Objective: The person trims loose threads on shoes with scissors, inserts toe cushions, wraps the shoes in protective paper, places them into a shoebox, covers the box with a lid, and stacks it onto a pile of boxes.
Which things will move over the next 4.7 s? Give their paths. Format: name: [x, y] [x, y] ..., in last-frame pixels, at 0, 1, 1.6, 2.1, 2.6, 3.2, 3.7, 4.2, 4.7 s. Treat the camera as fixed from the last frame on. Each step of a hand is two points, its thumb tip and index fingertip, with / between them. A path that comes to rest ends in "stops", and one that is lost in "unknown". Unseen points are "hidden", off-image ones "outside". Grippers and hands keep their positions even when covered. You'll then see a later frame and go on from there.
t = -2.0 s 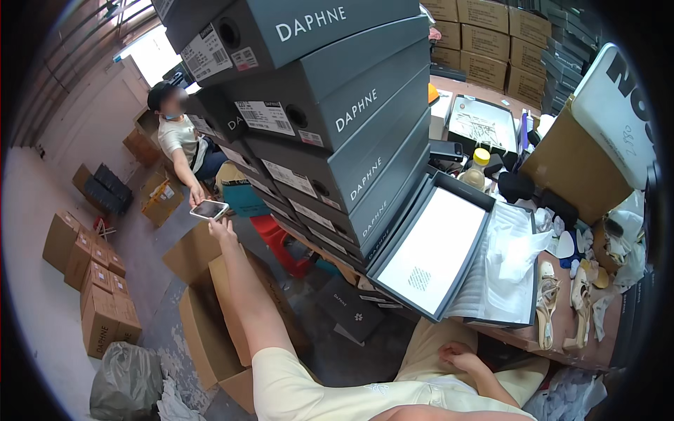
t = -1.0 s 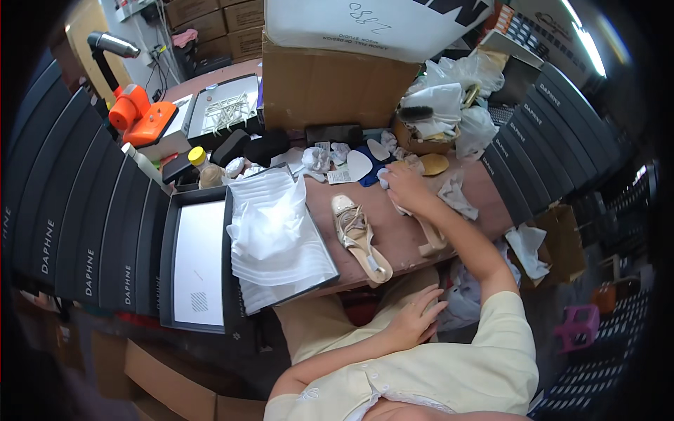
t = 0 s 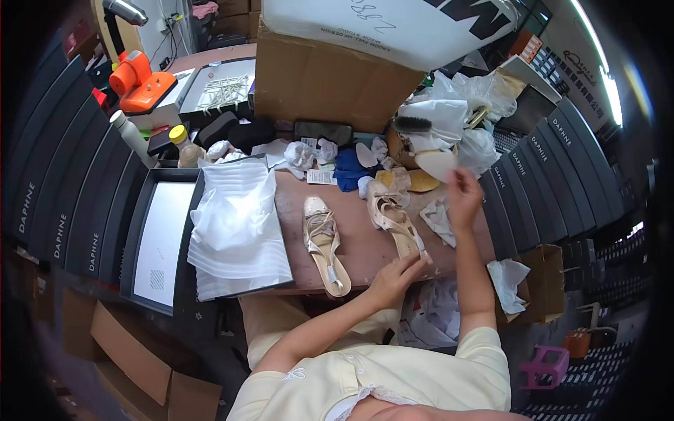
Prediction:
beige heeled shoe: [395, 219] [365, 232] [370, 236] [369, 248] [370, 245] [368, 250] stops
white toe cushion: [437, 164] [395, 191] [392, 194] [418, 191] [415, 193] hidden hidden hidden hidden
crumpled white paper ball: [365, 186] [365, 186] [365, 186] [365, 186] [365, 186] [365, 186] [366, 184] [386, 220] hidden
left hand: [413, 275]/[424, 259] [383, 292]/[392, 272] [374, 273]/[377, 246] [356, 226]/[356, 220] [357, 226]/[356, 219] [350, 227]/[364, 207] [354, 230]/[360, 212] [359, 226]/[363, 215] [352, 216]/[350, 217]
right hand: [449, 172]/[450, 170] [371, 242]/[371, 238] [397, 193]/[409, 186] [417, 195]/[436, 182] [417, 197]/[427, 193] [358, 237]/[362, 235] [371, 197]/[364, 184] [387, 230]/[382, 214] [367, 236]/[370, 233]

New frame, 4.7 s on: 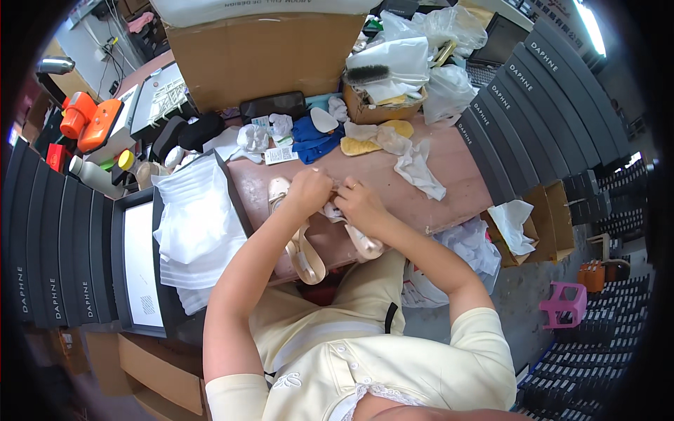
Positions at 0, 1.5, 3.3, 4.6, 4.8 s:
beige heeled shoe: [350, 223] [342, 219] [305, 272] [316, 317] [296, 319]
left hand: [324, 188]/[322, 190] [322, 195]/[324, 172] [294, 268]/[273, 243] [312, 302]/[291, 264] [304, 309]/[283, 273]
right hand: [342, 207]/[344, 204] [343, 195]/[341, 179] [341, 155]/[341, 162] [336, 318]/[344, 315] [326, 312]/[333, 306]

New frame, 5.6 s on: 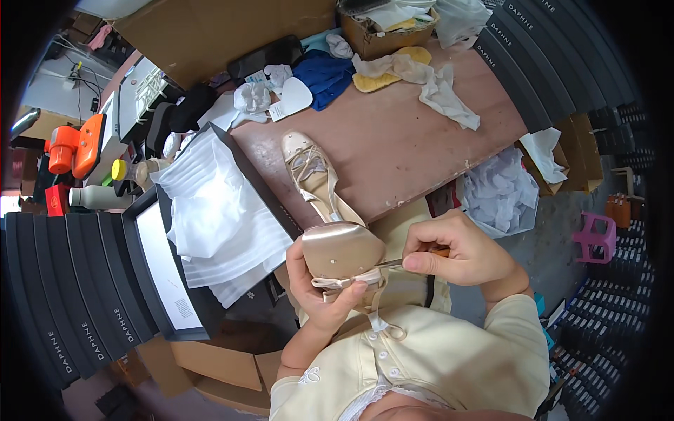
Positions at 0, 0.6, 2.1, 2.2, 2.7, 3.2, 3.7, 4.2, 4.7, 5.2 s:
beige heeled shoe: [317, 181] [317, 181] [317, 181] [317, 181] [317, 181] [317, 181] [317, 181] [317, 181] [317, 181] [408, 177]
beige heeled shoe: [347, 268] hidden [387, 109] [386, 114] [406, 135] stops
small orange thread scissors: [416, 257] [413, 256] [440, 91] stops
white protective paper sleeve: [205, 205] [205, 205] [205, 205] [205, 205] [219, 186] [359, 60] stops
white protective paper sleeve: hidden hidden hidden hidden hidden [222, 236] [214, 224] [143, 221] [156, 206] [245, 82]
white ribbed foam sheet: [230, 234] [230, 234] [230, 234] [230, 234] [230, 234] [208, 154] [152, 310] stops
right hand: [404, 265]/[420, 263] [398, 269]/[415, 264] [417, 147]/[408, 116] [414, 144]/[406, 113] [236, 178]/[219, 160] [285, 284]/[264, 270] [236, 200]/[210, 209] [250, 196]/[216, 194] [321, 256]/[313, 196] [443, 207]/[410, 180]

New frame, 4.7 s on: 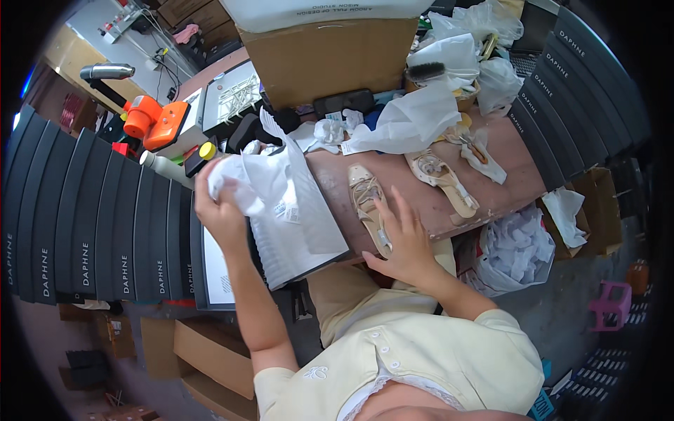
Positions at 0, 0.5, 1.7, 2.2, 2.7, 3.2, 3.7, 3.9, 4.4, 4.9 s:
beige heeled shoe: [371, 205] [440, 208] hidden hidden hidden hidden hidden hidden hidden hidden
white protective paper sleeve: [253, 181] [339, 117] [375, 192] [343, 175] [377, 155] [319, 162] [429, 156] [446, 177] [282, 196] [300, 224]
white ribbed foam sheet: [295, 221] [295, 221] [295, 221] [295, 221] [295, 221] [295, 221] [295, 221] [295, 221] [359, 162] [343, 170]
left hand: [229, 183]/[219, 157] [368, 110]/[362, 103] [403, 260]/[405, 247] [287, 181]/[303, 164] [324, 207]/[349, 182] [344, 227]/[316, 202] [389, 252]/[348, 210] [274, 268]/[250, 270] [401, 226]/[391, 205] [309, 278]/[315, 278]
right hand: [367, 255]/[373, 205] [463, 233]/[442, 213] [393, 208]/[388, 193] [368, 236]/[369, 205] [366, 219]/[370, 191] [444, 208]/[442, 193] [411, 195]/[399, 181] [445, 187]/[425, 184] [312, 231]/[307, 225] [313, 235]/[323, 228]

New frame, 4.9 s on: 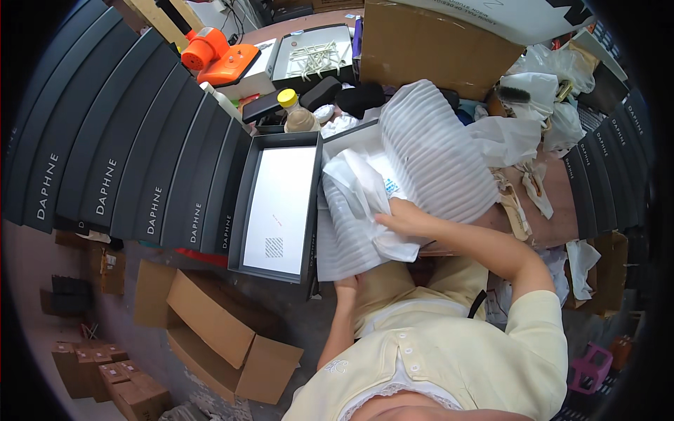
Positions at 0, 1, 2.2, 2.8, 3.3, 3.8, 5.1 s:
beige heeled shoe: [512, 204] [512, 204] [505, 237] [472, 263] [482, 190] hidden hidden
white protective paper sleeve: [503, 141] [503, 141] [463, 167] [505, 200] [514, 191] [521, 240] [551, 257]
white protective paper sleeve: [366, 202] [389, 175] hidden hidden hidden hidden hidden
white ribbed foam sheet: [427, 163] [434, 169] [378, 191] stops
dark gray shoebox base: [366, 195] [395, 197] stops
left hand: [352, 259]/[358, 261] [406, 214]/[405, 199] [454, 138]/[456, 126] [503, 239]/[505, 234] [458, 132]/[462, 142] [532, 174]/[534, 166] [359, 251]/[357, 260]
right hand: [380, 217]/[387, 213] [498, 219]/[498, 212] [530, 277]/[521, 251] [493, 249]/[488, 233] [500, 231]/[506, 212] [506, 245]/[537, 193] [577, 220]/[565, 210]

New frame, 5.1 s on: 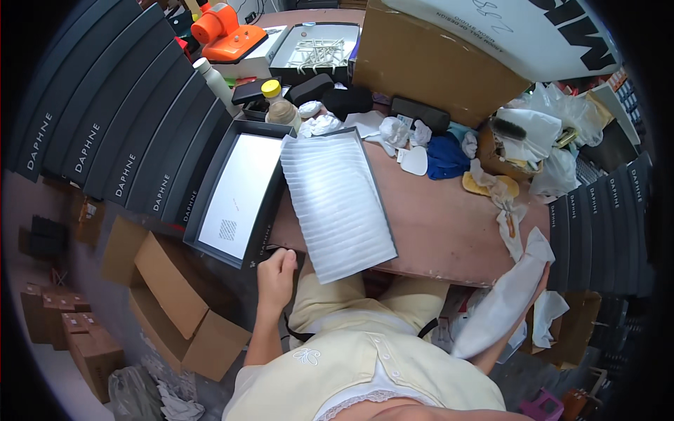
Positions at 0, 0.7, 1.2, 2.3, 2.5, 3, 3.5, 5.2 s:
white protective paper sleeve: [505, 297] [355, 194] [329, 157] hidden hidden hidden hidden hidden
white ribbed foam sheet: [337, 205] [337, 205] [362, 181] [341, 203] [342, 181] [342, 181] hidden hidden
dark gray shoebox base: [340, 203] [340, 203] [340, 203] [338, 199] [333, 198] [341, 250] [357, 203] hidden
dark gray DAPHNE shoebox lid: [239, 193] [239, 193] [239, 193] [239, 193] [239, 193] [345, 102] [360, 198] hidden
left hand: [296, 251]/[295, 258] [340, 214]/[342, 193] [355, 188]/[350, 167] [339, 263]/[324, 245] [348, 283]/[335, 270] [327, 244]/[303, 207] [325, 196]/[306, 180] [435, 308]/[448, 282]
right hand: [544, 265]/[533, 252] [327, 128]/[325, 133] [348, 231]/[351, 203] [306, 178]/[307, 165] [282, 178]/[273, 165] [413, 144]/[410, 114] [383, 168]/[379, 160] unknown

